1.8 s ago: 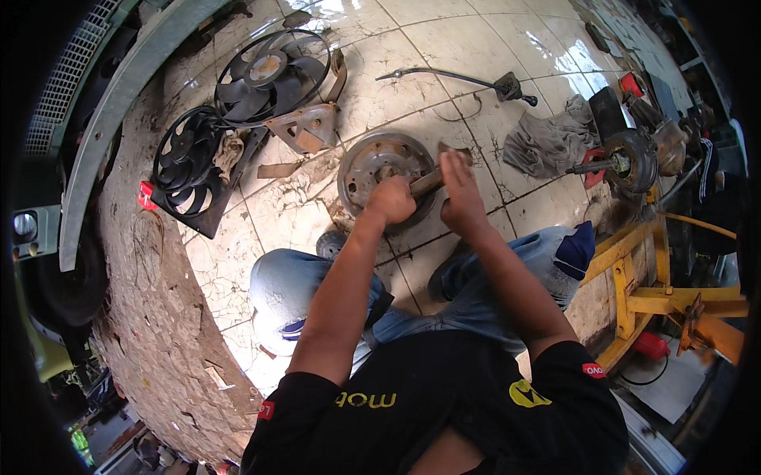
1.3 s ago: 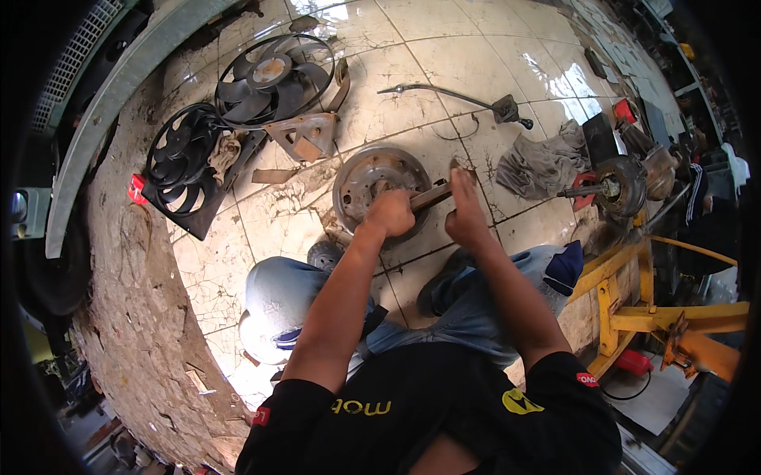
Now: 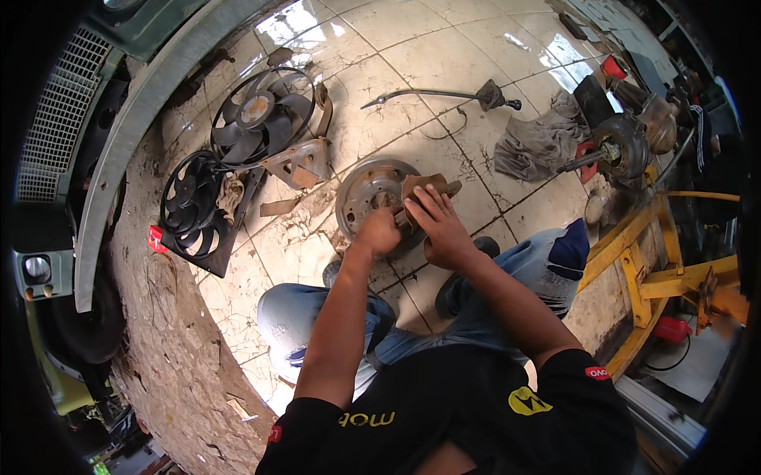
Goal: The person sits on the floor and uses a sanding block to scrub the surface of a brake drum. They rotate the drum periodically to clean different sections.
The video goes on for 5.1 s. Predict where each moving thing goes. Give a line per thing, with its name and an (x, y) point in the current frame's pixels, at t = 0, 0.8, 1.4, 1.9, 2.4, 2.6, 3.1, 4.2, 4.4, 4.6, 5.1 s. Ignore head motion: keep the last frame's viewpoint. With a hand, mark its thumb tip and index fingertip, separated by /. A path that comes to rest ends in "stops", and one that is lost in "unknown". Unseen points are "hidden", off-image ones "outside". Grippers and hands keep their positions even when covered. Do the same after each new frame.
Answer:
curved metal brake shoe: (409, 214) (414, 210) (420, 208) (419, 205) (413, 208) (421, 206) (419, 207) (423, 202) (416, 207) (425, 203) (414, 207)
brown piece of sandpaper: (422, 188) (437, 185) (443, 182) (440, 178) (430, 184) (446, 179) (439, 180) (446, 175) (424, 187) (446, 175) (429, 180)
left hand: (392, 229)/(404, 212) (396, 224)/(407, 207) (399, 224)/(415, 205) (400, 223)/(410, 208) (399, 223)/(409, 205) (401, 224)/(413, 205) (403, 223)/(413, 207) (407, 221)/(414, 206) (402, 221)/(408, 210) stops
right hand: (435, 230)/(417, 193) (445, 221)/(433, 181) (443, 216)/(441, 175) (429, 215)/(435, 175) (422, 220)/(426, 181) (436, 198)/(441, 172) (436, 202)/(438, 175) (441, 193)/(438, 173) (428, 205)/(421, 183) (442, 192)/(438, 172) (429, 204)/(428, 178)

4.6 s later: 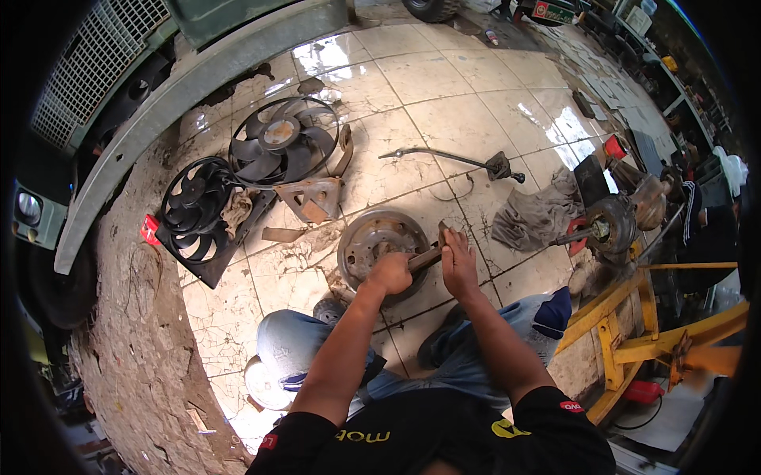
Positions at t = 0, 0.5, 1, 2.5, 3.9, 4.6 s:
curved metal brake shoe: (423, 259) (413, 261) (417, 263) (408, 264) (409, 266) (418, 262)
brown piece of sandpaper: (447, 236) (432, 239) (438, 240) (432, 239) (425, 244) (453, 237)
right hand: (441, 251)/(441, 233) (428, 261)/(431, 237) (445, 272)/(437, 237) (437, 276)/(429, 239) (436, 279)/(422, 246) (445, 267)/(444, 232)

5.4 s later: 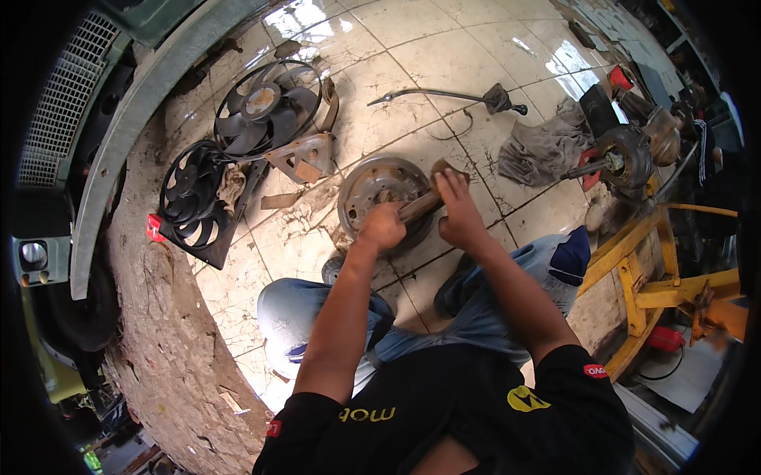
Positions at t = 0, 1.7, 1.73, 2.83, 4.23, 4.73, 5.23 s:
curved metal brake shoe: (420, 207) (420, 210) (420, 210) (419, 205) (425, 196) (412, 198) (399, 194)
brown piece of sandpaper: (444, 175) hidden hidden (442, 174) (456, 171) (424, 170) (419, 160)
left hand: (397, 221)/(405, 204) (400, 224)/(408, 207) (400, 224)/(409, 206) (397, 221)/(406, 204) (404, 213)/(410, 201) (398, 208)/(404, 195) (379, 212)/(386, 200)

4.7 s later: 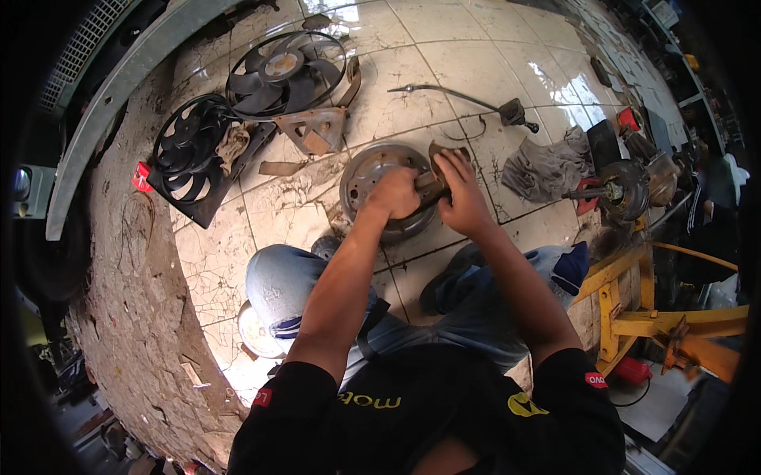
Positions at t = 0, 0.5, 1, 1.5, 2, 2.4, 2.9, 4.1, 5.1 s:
curved metal brake shoe: (426, 185) (413, 178) (389, 187) (394, 189) (392, 179) (393, 186) (402, 182) (392, 185) (396, 182)
brown piece of sandpaper: (445, 159) (439, 150) (403, 156) (428, 161) (438, 156) (436, 158) (434, 153) (418, 156) (427, 149)
left hand: (411, 192)/(417, 181) (391, 193)/(399, 182) (372, 198)/(375, 179) (380, 201)/(386, 178) (375, 193)/(382, 180) (379, 210)/(385, 190) (382, 204)/(391, 183) (383, 204)/(382, 188) (376, 202)/(379, 188)
right hand: (447, 198)/(441, 157) (439, 187)/(436, 148) (414, 203)/(398, 158) (422, 203)/(423, 159) (422, 194)/(424, 154) (422, 202)/(418, 158) (437, 196)/(432, 149) (424, 188)/(406, 154) (431, 191)/(418, 148)

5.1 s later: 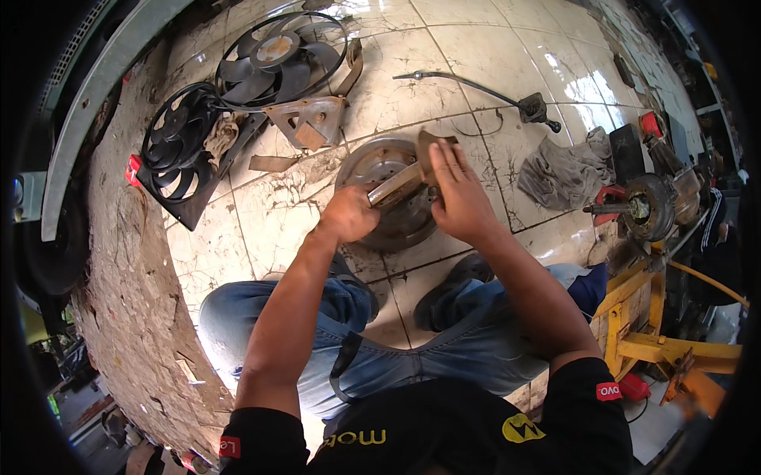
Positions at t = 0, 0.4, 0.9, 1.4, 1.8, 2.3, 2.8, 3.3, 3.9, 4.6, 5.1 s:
brown piece of sandpaper: (434, 153) (440, 149) (396, 179) (432, 154) (400, 177) (438, 151) (395, 190) (430, 158) (435, 154) (394, 183) (418, 174)
left hand: (372, 211)/(376, 193) (379, 214)/(379, 197) (373, 220)/(373, 209) (379, 212)/(380, 202) (376, 219)/(381, 197) (386, 220)/(391, 195) (376, 225)/(388, 196) (382, 218)/(391, 187) (383, 218)/(383, 204) (378, 219)/(379, 206) (385, 222)/(391, 194)
right hand: (436, 203)/(423, 152) (445, 200)/(434, 152) (425, 218)/(400, 171) (436, 203)/(428, 153) (421, 215)/(402, 168) (439, 194)/(431, 149) (426, 216)/(409, 166) (439, 201)/(434, 154) (447, 204)/(436, 154) (431, 215)/(411, 168) (432, 220)/(421, 171)

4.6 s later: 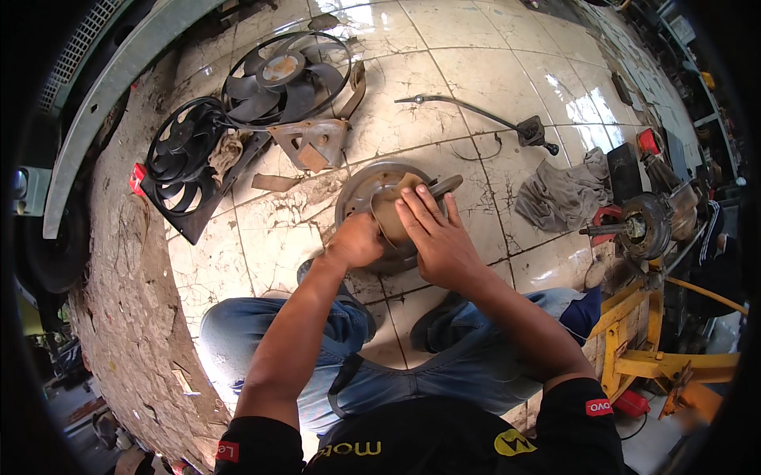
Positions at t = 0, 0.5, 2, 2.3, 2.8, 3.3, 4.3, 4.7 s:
curved metal brake shoe: (404, 211) (401, 217) (412, 214) (411, 217) (414, 219) stops
brown piece of sandpaper: (395, 208) (418, 200) (450, 180) (440, 184) (425, 199) (446, 181) (442, 187) (427, 200)
left hand: (379, 242)/(379, 229) (385, 245)/(391, 217) (391, 244)/(400, 215) (389, 245)/(395, 222) (393, 249)/(399, 222) (396, 247)/(402, 216) (400, 250)/(407, 215) (389, 254)/(406, 222)
right hand: (430, 239)/(411, 193) (431, 244)/(420, 196) (441, 226)/(429, 180) (435, 220)/(423, 183) (422, 236)/(405, 202) (441, 213)/(429, 178) (438, 225)/(418, 189) (420, 235)/(398, 203)

